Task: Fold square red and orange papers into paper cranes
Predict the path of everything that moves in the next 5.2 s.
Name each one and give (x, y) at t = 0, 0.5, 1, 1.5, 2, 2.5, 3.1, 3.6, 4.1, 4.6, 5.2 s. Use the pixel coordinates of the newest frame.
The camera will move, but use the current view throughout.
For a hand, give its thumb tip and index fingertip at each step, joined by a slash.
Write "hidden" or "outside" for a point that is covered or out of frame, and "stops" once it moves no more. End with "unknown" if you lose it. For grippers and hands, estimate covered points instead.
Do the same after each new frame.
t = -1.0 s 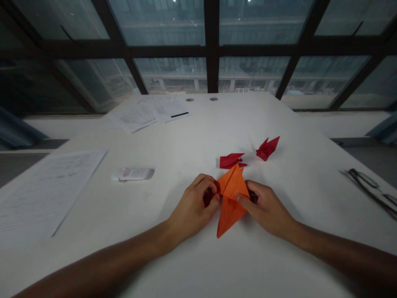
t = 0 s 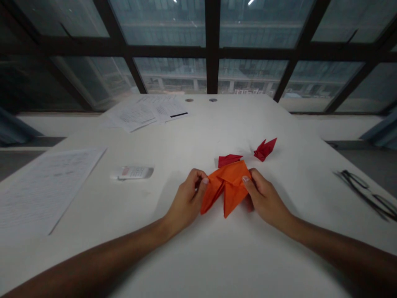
orange origami paper: (228, 185) (224, 194) (230, 192) (225, 191) (228, 188) (227, 195) (231, 192) (231, 192) (230, 192) (228, 198) (228, 191)
left hand: (207, 178)/(207, 184) (216, 199)/(213, 175) (209, 187)/(219, 184) (216, 187)/(211, 183) (219, 203)/(218, 178) (213, 186)/(213, 186) (218, 197)/(213, 182) (216, 191)/(214, 193) (205, 191)/(214, 180) (212, 195)/(214, 188) (203, 187)/(215, 188)
right hand: (243, 177)/(246, 188) (246, 199)/(238, 193) (254, 188)/(244, 187) (247, 191)/(241, 194) (245, 188)/(242, 185) (241, 189)/(243, 194) (243, 182)/(244, 187) (244, 181)/(245, 185) (247, 185)/(247, 184) (244, 198)/(242, 195) (252, 187)/(246, 186)

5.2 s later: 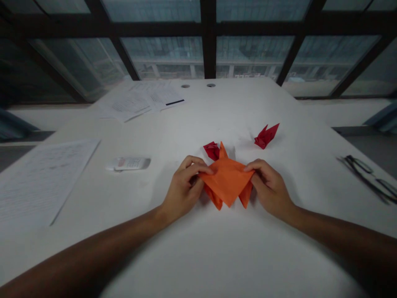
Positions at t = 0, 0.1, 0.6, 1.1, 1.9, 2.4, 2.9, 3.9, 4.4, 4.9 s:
orange origami paper: (227, 180) (227, 178) (225, 167) (220, 185) (226, 187) (225, 190) (224, 191) (228, 201) (228, 195) (229, 190)
left hand: (201, 177)/(213, 177) (200, 177)/(213, 178) (215, 180)/(219, 185) (216, 183)/(223, 184) (212, 181)/(214, 158) (218, 179)/(211, 184) (217, 192)/(218, 181) (216, 198)/(227, 179) (213, 194)/(224, 186) (215, 188)/(211, 181)
right hand: (251, 175)/(245, 174) (251, 174)/(246, 173) (241, 199)/(226, 196) (237, 199)/(238, 177) (237, 187)/(236, 174) (238, 182)/(230, 173) (231, 196)/(232, 182) (233, 186)/(234, 189) (244, 180)/(242, 182) (247, 181)/(248, 188)

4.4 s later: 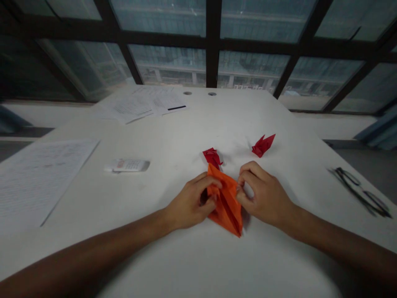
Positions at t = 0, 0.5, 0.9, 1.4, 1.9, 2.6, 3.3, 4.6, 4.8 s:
orange origami paper: (225, 201) (227, 196) (227, 199) (221, 188) (224, 183) (225, 210) (232, 210) (222, 178) (223, 179)
left hand: (211, 199)/(222, 191) (213, 193)/(210, 186) (216, 191)/(218, 194) (205, 175)/(202, 185) (204, 177)/(203, 183) (203, 176)/(201, 176) (203, 213)/(226, 205) (201, 182)/(210, 174) (212, 204)/(219, 192)
right hand: (242, 186)/(240, 188) (244, 188)/(245, 194) (243, 194)/(245, 202) (247, 177)/(248, 181) (244, 174)/(240, 156) (254, 184)/(246, 182) (265, 182)/(241, 185) (248, 184)/(236, 174) (241, 196)/(232, 188)

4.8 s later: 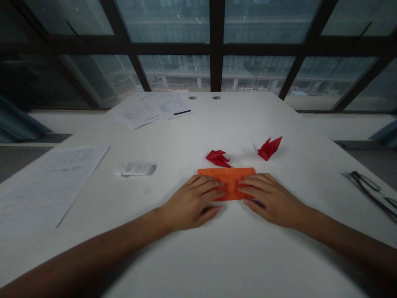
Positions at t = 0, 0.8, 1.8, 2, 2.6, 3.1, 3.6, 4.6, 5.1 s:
orange origami paper: (228, 183) (230, 184) (230, 187) (222, 193) (222, 189) (231, 184) (231, 187) (227, 188) (228, 188)
left hand: (217, 208)/(224, 196) (218, 208)/(224, 197) (227, 236)/(237, 201) (225, 230)/(233, 205) (208, 190)/(215, 171) (227, 240)/(242, 207) (230, 236)/(236, 211) (230, 236)/(236, 210) (235, 218)/(229, 208)
right hand: (247, 201)/(238, 192) (260, 186)/(250, 188) (248, 205)/(243, 188) (242, 217)/(236, 204) (242, 218)/(234, 206) (247, 205)/(255, 169) (259, 197)/(251, 188) (246, 210)/(232, 196) (248, 206)/(235, 199)

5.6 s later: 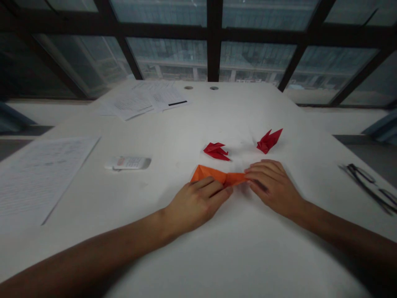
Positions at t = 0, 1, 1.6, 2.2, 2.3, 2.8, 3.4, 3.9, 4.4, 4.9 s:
orange origami paper: (220, 177) (242, 187) (237, 194) (236, 184) (234, 182) (226, 184) (226, 186) (228, 189) (234, 191) (233, 183)
left hand: (221, 195)/(231, 191) (217, 197)/(225, 192) (213, 204)/(219, 202) (216, 202)/(224, 179) (214, 198)/(221, 176) (221, 216)/(228, 207) (229, 218)/(237, 206) (225, 210)/(222, 205) (219, 203)/(222, 204) (219, 199)/(223, 193)
right hand: (250, 182)/(244, 178) (253, 178)/(251, 170) (253, 192)/(247, 182) (260, 196)/(238, 183) (259, 195)/(237, 176) (249, 198)/(241, 197) (245, 195)/(235, 191) (244, 196)/(240, 191) (243, 191)/(246, 188) (245, 204)/(247, 204)

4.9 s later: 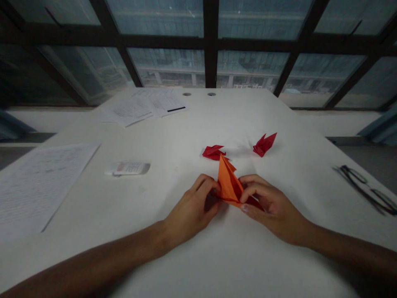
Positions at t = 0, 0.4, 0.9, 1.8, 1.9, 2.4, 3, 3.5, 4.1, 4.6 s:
orange origami paper: (230, 186) (227, 192) (227, 196) (231, 201) (230, 197) (227, 201) (228, 202) (228, 200) (224, 204) (225, 204)
left hand: (217, 203)/(220, 197) (221, 193)/(225, 192) (217, 202)/(219, 186) (210, 194)/(223, 178) (208, 195)/(223, 189) (215, 202)/(213, 196) (213, 203)/(228, 186) (216, 200)/(227, 188) (212, 195)/(225, 186) (217, 202)/(226, 191)
right hand: (242, 207)/(244, 206) (237, 230)/(223, 203) (250, 192)/(256, 162) (248, 184)/(240, 180) (253, 189)/(240, 187) (245, 208)/(240, 204) (253, 207)/(231, 188) (253, 194)/(235, 195) (246, 198)/(237, 199) (244, 203)/(237, 205)

